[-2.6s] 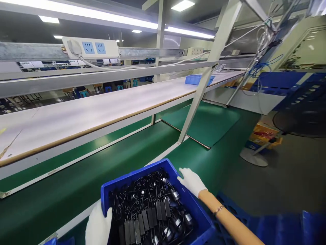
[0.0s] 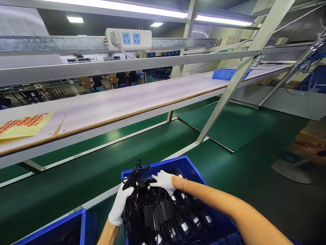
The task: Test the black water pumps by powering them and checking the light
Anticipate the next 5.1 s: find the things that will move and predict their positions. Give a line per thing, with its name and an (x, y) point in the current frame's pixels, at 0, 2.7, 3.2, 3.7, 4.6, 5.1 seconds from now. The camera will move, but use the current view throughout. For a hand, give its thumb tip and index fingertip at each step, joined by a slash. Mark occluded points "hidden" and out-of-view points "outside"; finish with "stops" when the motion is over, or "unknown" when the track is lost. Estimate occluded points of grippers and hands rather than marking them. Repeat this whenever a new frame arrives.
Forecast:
right hand: (164, 194)/(150, 184) outside outside outside unknown

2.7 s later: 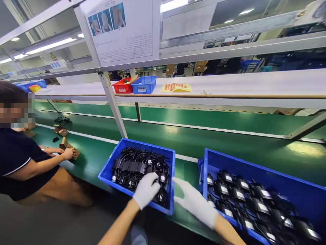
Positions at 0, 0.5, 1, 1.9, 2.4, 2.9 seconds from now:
bunch of black cables with adapters: (133, 163) (136, 158) (134, 154) (110, 235) (127, 230) (128, 162)
right hand: (178, 200)/(171, 182) (145, 157)/(143, 151) (144, 154)/(145, 152) unknown

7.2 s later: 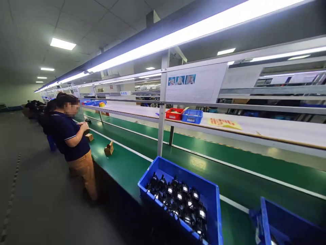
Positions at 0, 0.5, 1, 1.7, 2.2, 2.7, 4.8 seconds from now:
black water pump with cord: hidden (155, 173) (150, 175) (115, 200) (114, 217) (140, 224) hidden

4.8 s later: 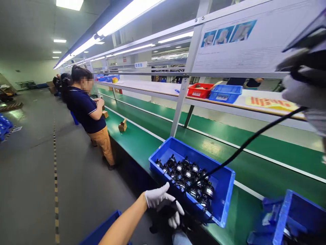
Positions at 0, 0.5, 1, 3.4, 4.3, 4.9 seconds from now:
black water pump with cord: hidden (273, 134) (210, 138) hidden (176, 127) (176, 127)
black water pump with cord: hidden hidden hidden (162, 200) (173, 203) (168, 200)
left hand: (172, 178)/(179, 213) (202, 132)/(201, 132) (193, 130)/(189, 128) (173, 228)/(142, 182) (191, 238)/(144, 186) (185, 230)/(141, 185)

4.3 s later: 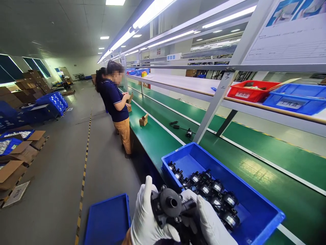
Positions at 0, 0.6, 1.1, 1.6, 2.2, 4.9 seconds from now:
black water pump with cord: (169, 206) (165, 200) (166, 200) (170, 205) (157, 203) (178, 135)
left hand: outside/(145, 178) (176, 235)/(143, 177) (170, 234)/(143, 175) outside/(143, 176) (145, 194)/(155, 183) (224, 146)/(223, 144)
right hand: (193, 193)/(180, 212) (188, 189)/(178, 209) (188, 191)/(179, 208) (185, 194)/(186, 210) (163, 182)/(171, 213) (219, 158)/(219, 158)

